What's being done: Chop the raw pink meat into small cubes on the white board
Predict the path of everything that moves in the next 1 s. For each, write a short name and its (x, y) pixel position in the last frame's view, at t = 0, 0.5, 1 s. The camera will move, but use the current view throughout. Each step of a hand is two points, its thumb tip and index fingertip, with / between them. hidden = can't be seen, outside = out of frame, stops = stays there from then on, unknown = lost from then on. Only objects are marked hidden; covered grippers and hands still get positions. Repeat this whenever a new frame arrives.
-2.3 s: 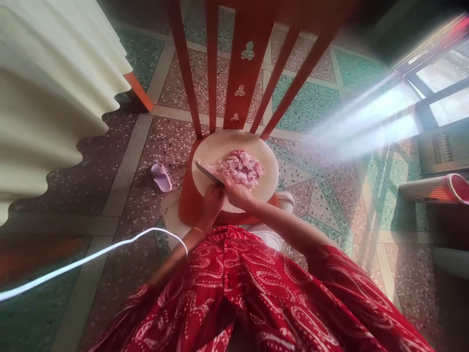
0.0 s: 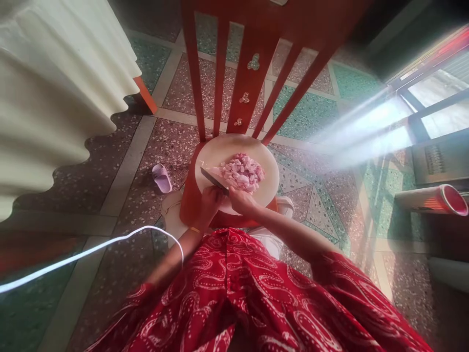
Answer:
right hand: (232, 198)/(229, 190) (232, 196)/(229, 189) (242, 201)/(235, 185)

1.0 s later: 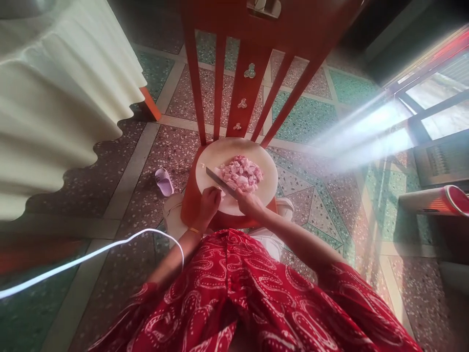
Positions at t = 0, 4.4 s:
right hand: (241, 201)/(235, 186) (228, 201)/(226, 196)

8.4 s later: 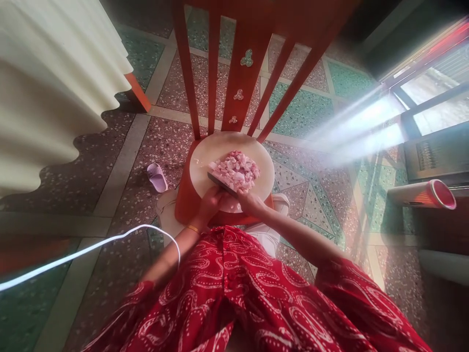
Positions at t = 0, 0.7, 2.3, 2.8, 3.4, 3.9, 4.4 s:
steel cleaver with black handle: (224, 185) (222, 186) (223, 172) (212, 176) (222, 182) (209, 174) (217, 175)
right hand: (240, 199)/(235, 192) (240, 200)/(234, 186) (235, 185)/(233, 180) (226, 190)/(224, 184) (239, 195)/(234, 190) (224, 188)/(224, 184) (231, 188)/(230, 183)

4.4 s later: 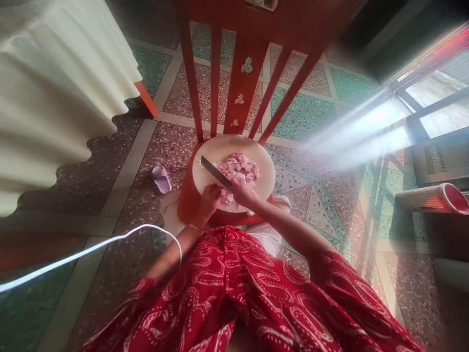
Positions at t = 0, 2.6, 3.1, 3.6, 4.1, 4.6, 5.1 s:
steel cleaver with black handle: (219, 175) (206, 175) (219, 174) (223, 173) (223, 172) (218, 181) (226, 173)
left hand: (222, 192)/(224, 188) (218, 192)/(220, 192) (223, 192)/(224, 191) (222, 194)/(222, 192) (223, 192)/(224, 189) (220, 192)/(222, 191) (211, 183)/(211, 182)
right hand: (232, 187)/(232, 183) (222, 187)/(220, 185) (230, 185)/(227, 180) (235, 184)/(233, 181) (235, 183)/(233, 180) (230, 194)/(230, 189) (237, 186)/(236, 182)

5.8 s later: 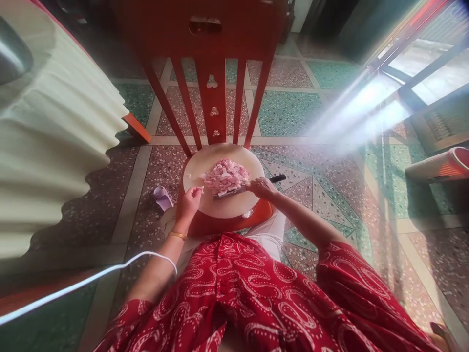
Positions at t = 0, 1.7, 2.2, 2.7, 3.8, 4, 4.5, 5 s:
steel cleaver with black handle: (238, 190) (224, 169) (234, 173) (234, 172) (230, 175) (230, 168) (231, 152) (230, 168)
pile of raw pink meat pieces: (226, 176) (221, 175) (220, 179) (220, 175) (214, 177) stops
left hand: (201, 189)/(201, 190) (215, 193)/(216, 185) (209, 189)/(210, 182) (220, 186)/(215, 177) (207, 188)/(209, 186) stops
right hand: (251, 188)/(246, 189) (230, 179)/(231, 165) (242, 192)/(240, 189) (237, 190)/(238, 188) (244, 195)/(241, 180) (245, 194)/(243, 177) (243, 188)/(243, 171) (242, 189)/(241, 175)

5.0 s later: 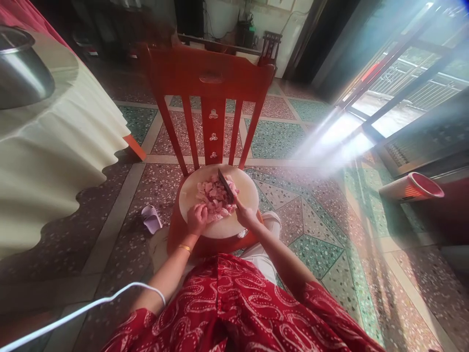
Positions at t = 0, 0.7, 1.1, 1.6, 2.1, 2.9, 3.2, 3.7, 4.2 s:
steel cleaver with black handle: (228, 189) (231, 174) (227, 176) (225, 177) (230, 174) (236, 171) (236, 179) (236, 170) (228, 193)
right hand: (239, 209)/(238, 195) (240, 201)/(240, 186) (236, 197)/(234, 182) (239, 200)/(236, 185) (242, 204)/(241, 188) (247, 204)/(247, 188) (248, 204)/(247, 189) (247, 202)/(247, 186) (240, 207)/(237, 193)

